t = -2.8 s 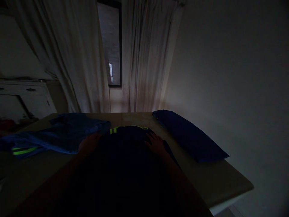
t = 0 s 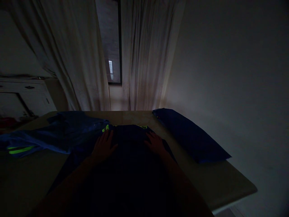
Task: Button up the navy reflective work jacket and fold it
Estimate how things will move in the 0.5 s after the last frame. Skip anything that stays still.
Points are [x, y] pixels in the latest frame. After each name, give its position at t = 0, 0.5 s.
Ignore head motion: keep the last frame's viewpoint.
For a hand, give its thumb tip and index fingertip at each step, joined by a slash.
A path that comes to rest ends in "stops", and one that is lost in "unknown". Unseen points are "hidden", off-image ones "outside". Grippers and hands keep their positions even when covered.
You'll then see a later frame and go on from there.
left hand: [116, 145]/[113, 133] [108, 147]/[113, 142]

